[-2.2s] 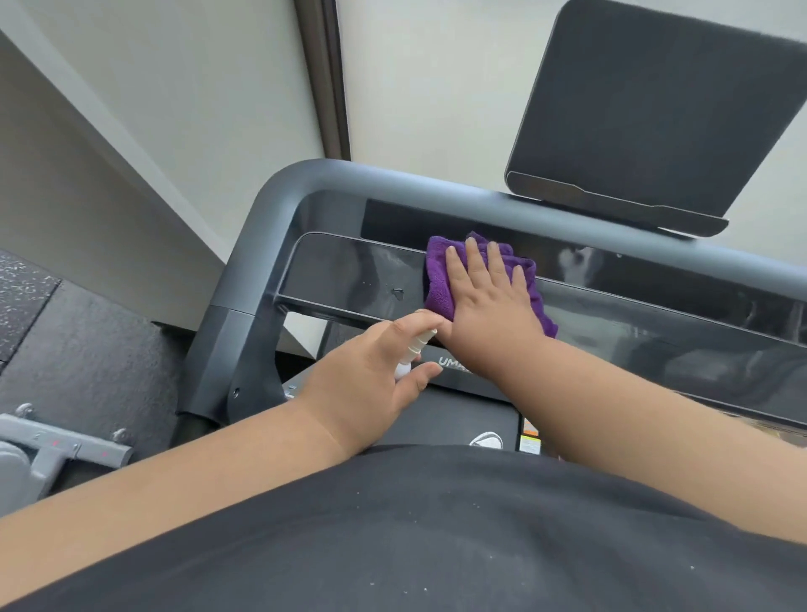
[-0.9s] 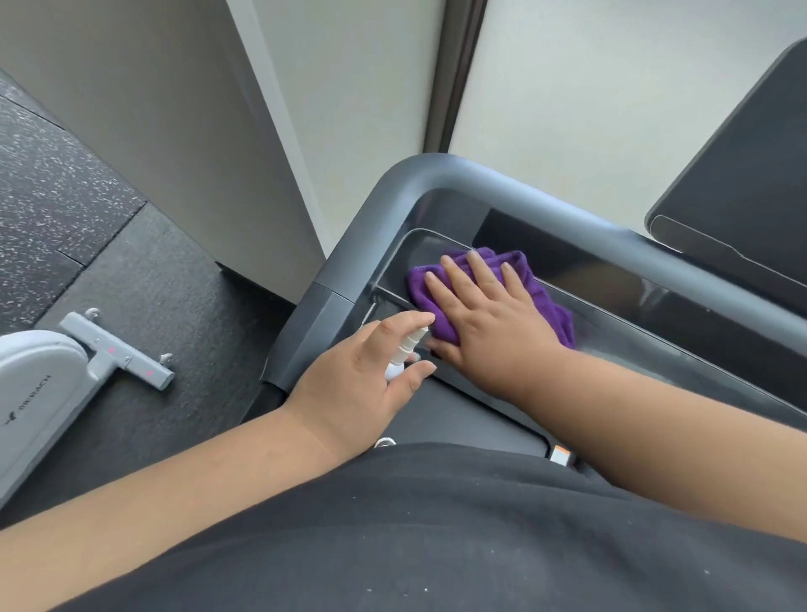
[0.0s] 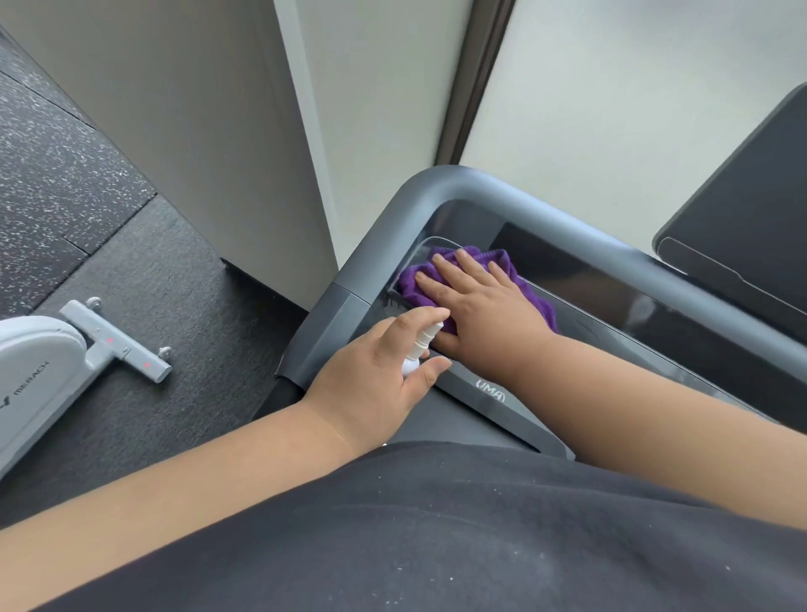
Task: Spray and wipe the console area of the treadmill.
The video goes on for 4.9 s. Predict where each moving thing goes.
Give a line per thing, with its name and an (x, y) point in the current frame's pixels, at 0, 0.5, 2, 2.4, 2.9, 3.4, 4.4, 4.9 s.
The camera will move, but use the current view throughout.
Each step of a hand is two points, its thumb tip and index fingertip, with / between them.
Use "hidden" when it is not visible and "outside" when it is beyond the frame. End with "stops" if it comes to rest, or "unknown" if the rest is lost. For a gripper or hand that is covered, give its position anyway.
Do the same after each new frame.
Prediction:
purple cleaning cloth: (473, 288) (466, 271) (472, 286) (613, 364) (607, 349) (756, 443) outside outside
small white spray bottle: (416, 352) (409, 366) (443, 372) (515, 379) (558, 394) (750, 448) outside outside
left hand: (445, 363)/(441, 311) (438, 374)/(439, 323) (472, 386)/(474, 332) (544, 398)/(552, 347) (578, 420)/(599, 374) (782, 479)/(784, 420) outside outside
right hand: (424, 328)/(422, 273) (401, 302)/(431, 236) (419, 322)/(430, 252) (542, 374)/(566, 323) (550, 354)/(550, 314) (700, 438)/(695, 391) outside outside/(798, 468)

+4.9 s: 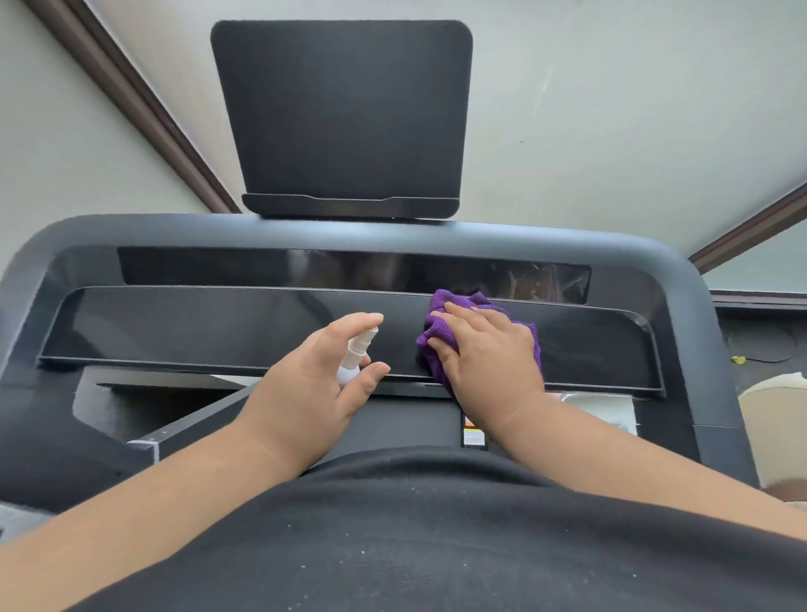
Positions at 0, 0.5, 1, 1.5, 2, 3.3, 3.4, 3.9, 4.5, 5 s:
purple cleaning cloth: (473, 331) (213, 347) (28, 377) (45, 225) (52, 239) outside outside (45, 244) (26, 293) (79, 368)
small white spray bottle: (352, 360) (47, 386) outside outside outside outside outside outside outside outside
left hand: (380, 372)/(379, 320) (90, 382)/(59, 333) outside outside outside outside outside outside outside outside
right hand: (436, 339)/(438, 323) (200, 314)/(187, 297) (15, 315)/(0, 315) (28, 257)/(20, 227) (18, 258)/(26, 224) outside outside (29, 259)/(33, 231) (14, 283)/outside (70, 364)/(58, 340)

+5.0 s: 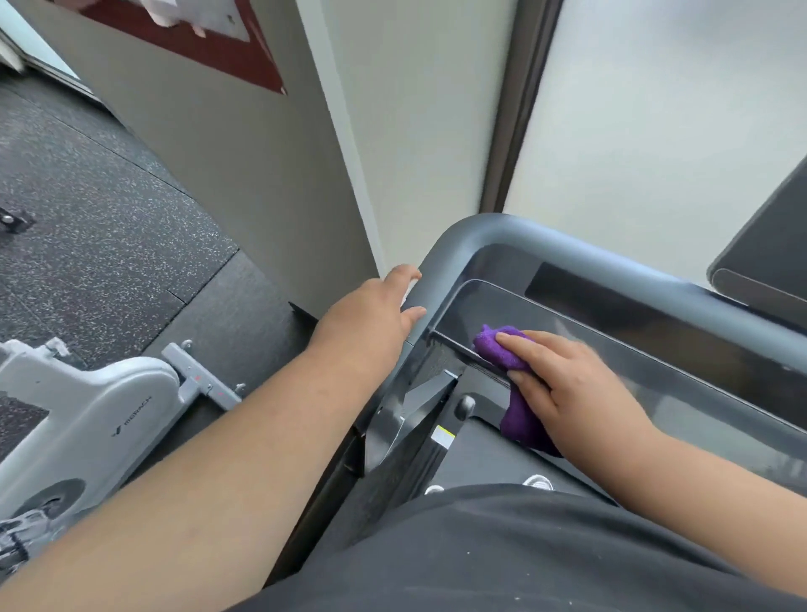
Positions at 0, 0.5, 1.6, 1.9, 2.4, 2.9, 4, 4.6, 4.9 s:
purple cleaning cloth: (517, 379) (558, 381) (485, 232) (442, 254) (413, 296) (385, 365) (466, 242) (469, 241) (477, 233)
small white spray bottle: (407, 293) hidden (454, 358) (427, 394) (369, 396) (302, 409) (365, 374) (405, 354) (403, 359)
left hand: (417, 301)/(410, 273) (475, 236)/(469, 213) (477, 358)/(473, 325) (443, 388)/(435, 351) (393, 390)/(370, 351) (318, 400)/(298, 367) (378, 374)/(374, 335) (421, 356)/(418, 317) (417, 364)/(417, 323)
right hand: (515, 373)/(499, 339) (561, 373)/(533, 344) (488, 225)/(483, 214) (411, 278)/(397, 270) (395, 311)/(386, 291) (343, 413)/(336, 395) (452, 236)/(447, 227) (455, 224)/(449, 217) (456, 232)/(451, 219)

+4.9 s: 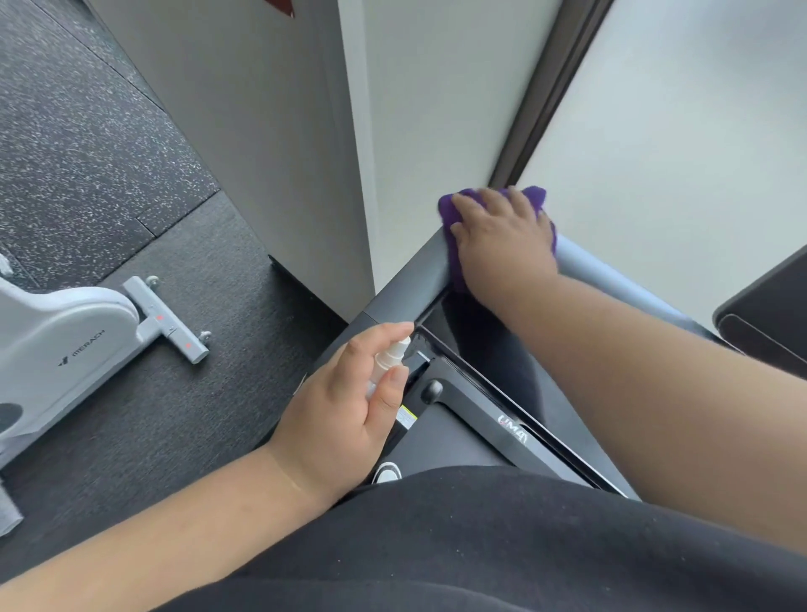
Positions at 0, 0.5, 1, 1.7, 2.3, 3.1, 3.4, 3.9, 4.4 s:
purple cleaning cloth: (485, 227) (506, 240) (449, 245) (489, 238) (627, 313) (693, 352) outside outside outside
small white spray bottle: (385, 365) (418, 363) (391, 370) (416, 379) (479, 399) (768, 485) outside outside outside
left hand: (399, 372)/(407, 325) (430, 371)/(437, 325) (406, 376)/(408, 330) (429, 385)/(435, 338) (496, 418)/(521, 363) (782, 511)/outside outside outside outside
right hand: (463, 223)/(459, 207) (494, 221)/(497, 189) (460, 286)/(412, 222) (467, 268)/(483, 194) (612, 317)/(627, 277) (659, 380)/(691, 329) (787, 476)/outside (767, 482)/outside outside

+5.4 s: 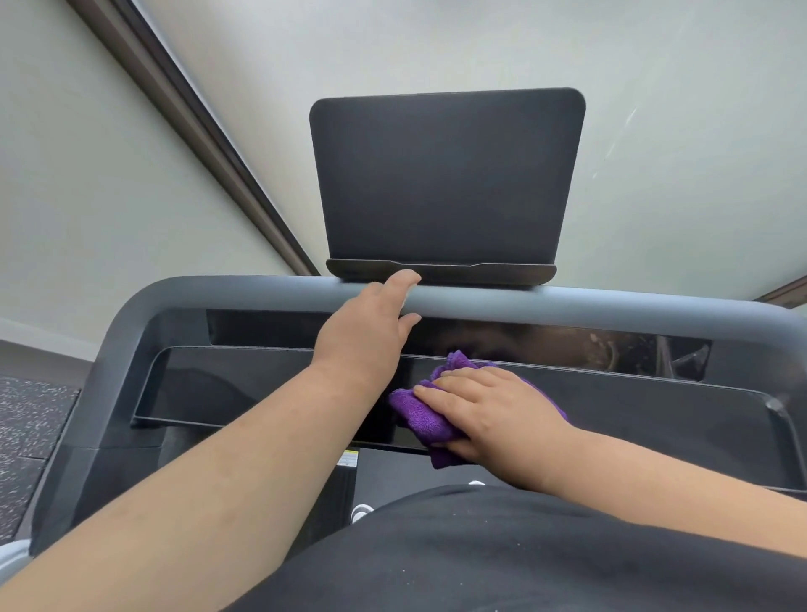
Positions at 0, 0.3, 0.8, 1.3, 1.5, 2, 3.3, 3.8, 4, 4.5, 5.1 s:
purple cleaning cloth: (451, 406) (451, 408) (465, 408) (561, 327) (530, 319) (418, 321) (260, 307) (256, 306) (255, 311) (407, 328) (582, 339)
small white spray bottle: hidden hidden hidden (416, 330) (384, 371) (305, 382) (194, 378) (170, 382) (195, 375) (325, 366) (491, 395)
left hand: (412, 313)/(407, 276) (374, 309)/(371, 280) (484, 311)/(489, 281) (438, 339)/(431, 291) (410, 377)/(400, 332) (333, 392)/(321, 344) (217, 382)/(211, 335) (198, 385)/(183, 338) (218, 382)/(208, 333) (345, 381)/(351, 337) (503, 413)/(534, 366)
right hand: (437, 437)/(426, 388) (438, 434)/(427, 388) (437, 437)/(422, 386) (553, 337)/(570, 281) (506, 353)/(533, 284) (398, 352)/(396, 299) (251, 350)/(229, 292) (240, 353)/(215, 296) (248, 352)/(221, 303) (397, 359)/(393, 317) (572, 356)/(576, 314)

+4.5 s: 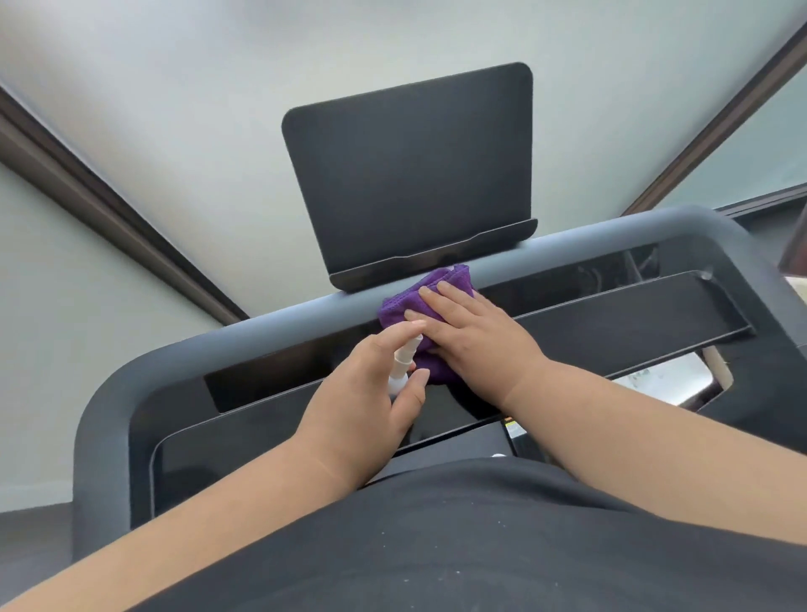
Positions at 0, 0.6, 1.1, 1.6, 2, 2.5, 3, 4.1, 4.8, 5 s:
purple cleaning cloth: (431, 315) (575, 273) (653, 253) outside outside outside outside outside (703, 227) (739, 255)
small white spray bottle: (401, 368) (552, 336) (648, 282) (727, 263) hidden hidden hidden (776, 296) (728, 290) (721, 285)
left hand: (420, 377)/(426, 328) (562, 349)/(580, 297) (657, 294)/(667, 251) (734, 276)/(751, 234) (799, 307)/outside (794, 320)/(806, 292) (708, 236)/(704, 218) (798, 313)/(791, 279) (751, 301)/(740, 266) (742, 296)/(730, 258)
right hand: (432, 348)/(413, 310) (572, 289)/(563, 254) (654, 270)/(646, 236) outside/(806, 297) outside outside outside outside (696, 243)/(713, 193) (733, 271)/(746, 224)

